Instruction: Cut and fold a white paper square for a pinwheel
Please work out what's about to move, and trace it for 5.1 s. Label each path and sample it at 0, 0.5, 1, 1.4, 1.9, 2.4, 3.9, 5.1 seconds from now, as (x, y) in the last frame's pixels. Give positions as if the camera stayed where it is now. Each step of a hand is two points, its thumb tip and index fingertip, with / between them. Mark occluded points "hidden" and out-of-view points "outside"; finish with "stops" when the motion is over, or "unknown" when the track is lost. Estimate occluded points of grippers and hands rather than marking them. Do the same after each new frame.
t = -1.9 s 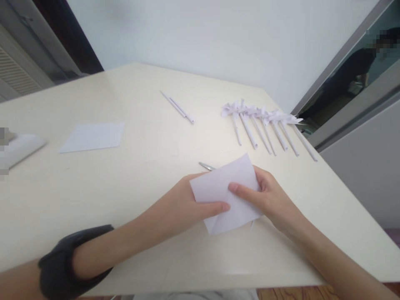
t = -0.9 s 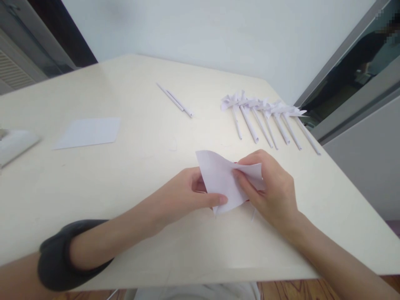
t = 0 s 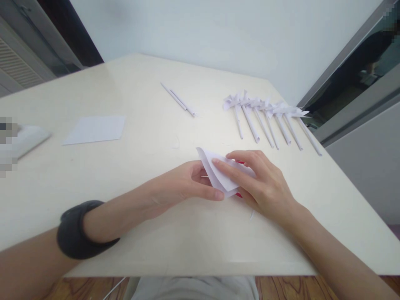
white paper square: (224, 174) (217, 172) (220, 177) (220, 182) (233, 169) (234, 165) (238, 166) (238, 167)
left hand: (231, 194)/(242, 174) (228, 183)/(235, 174) (224, 192)/(229, 174) (223, 198)/(233, 174) (225, 190)/(221, 190) (224, 191)/(219, 190) (226, 188)/(223, 192) (224, 188)/(223, 192)
right hand: (235, 176)/(218, 164) (236, 179)/(209, 165) (229, 176)/(231, 167) (224, 183)/(230, 185) (237, 166)/(242, 172) (238, 163)/(245, 169) (228, 178)/(230, 176) (228, 179)/(227, 171)

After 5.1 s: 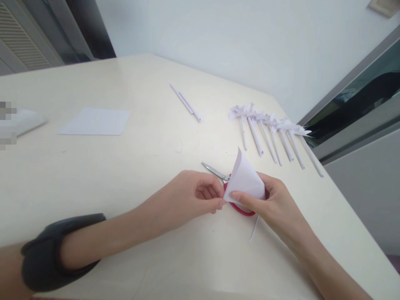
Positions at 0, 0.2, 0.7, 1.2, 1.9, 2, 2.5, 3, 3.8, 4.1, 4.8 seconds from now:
white paper square: (244, 182) (243, 181) (242, 182) (238, 183) (234, 177) (235, 179) (233, 172) (230, 164) (228, 156) (226, 153) (236, 187)
left hand: (227, 203)/(225, 208) (227, 205)/(223, 207) (224, 201)/(221, 207) (219, 195)/(214, 203) (214, 188)/(210, 194) (215, 187)/(210, 193) (214, 181)/(208, 187) (211, 177)/(206, 181) (208, 167)/(202, 173) (207, 164)/(202, 170) (214, 198)/(207, 202)
right hand: (232, 194)/(230, 184) (232, 193)/(231, 185) (231, 195)/(234, 192) (244, 177)/(252, 187) (246, 175)/(254, 185) (246, 175)/(254, 184) (246, 175)/(252, 182) (246, 175)/(251, 182) (249, 173)/(253, 181) (251, 171)/(255, 182) (244, 179)/(252, 191)

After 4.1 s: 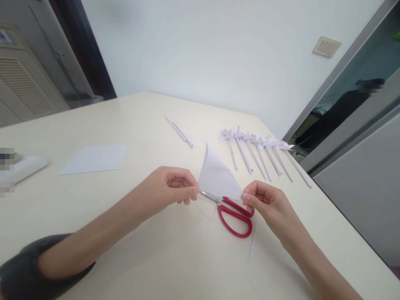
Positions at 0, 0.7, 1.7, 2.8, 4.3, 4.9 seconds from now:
white paper square: (216, 178) (228, 209) (231, 220) (232, 234) (234, 233) (233, 236)
left hand: (200, 190)/(195, 197) (209, 223)/(202, 228) (209, 229)/(204, 235) (208, 241)/(203, 247) (208, 244)/(204, 250) (220, 231)/(215, 235)
right hand: (241, 192)/(246, 202) (234, 201)/(243, 212) (233, 203)/(247, 215) (235, 198)/(242, 209) (235, 196)/(238, 211) (233, 204)/(237, 215)

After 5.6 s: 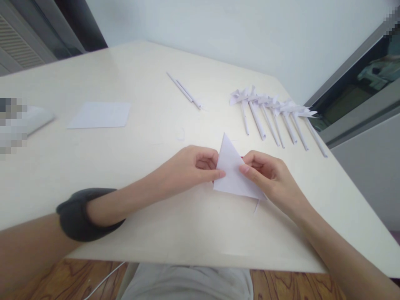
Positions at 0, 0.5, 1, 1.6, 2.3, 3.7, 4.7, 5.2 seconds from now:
white paper square: (233, 172) (222, 165) (230, 171) (224, 176) (228, 188) (211, 199) (221, 181) (215, 184)
left hand: (227, 175)/(223, 177) (228, 183)/(227, 184) (226, 158)/(228, 161) (220, 172)/(215, 179) (225, 179)/(225, 186) (215, 185)/(204, 191) (221, 176)/(225, 176) (213, 173)/(213, 176)
right hand: (238, 166)/(243, 177) (236, 168)/(237, 176) (242, 169)/(247, 177) (238, 174)/(235, 167) (239, 177)/(234, 179) (243, 185)/(248, 191) (238, 171)/(243, 176) (236, 173)/(243, 177)

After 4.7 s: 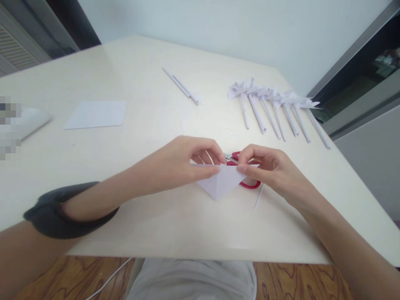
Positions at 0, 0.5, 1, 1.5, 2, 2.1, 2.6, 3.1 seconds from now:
white paper square: (221, 178) (215, 181) (226, 173) (227, 171) (223, 183) (224, 187) (221, 197) (219, 174)
left hand: (221, 172)/(225, 172) (213, 170)/(213, 172) (204, 159)/(202, 163) (182, 156)/(181, 161) (229, 179)/(231, 179) (226, 187)/(228, 189) (227, 207)/(215, 212) (228, 174)/(232, 166)
right hand: (237, 167)/(243, 171) (236, 169)/(243, 173) (246, 160)/(252, 165) (249, 161)/(256, 167) (238, 167)/(243, 171) (236, 168)/(241, 171) (233, 177)/(236, 175) (244, 160)/(244, 159)

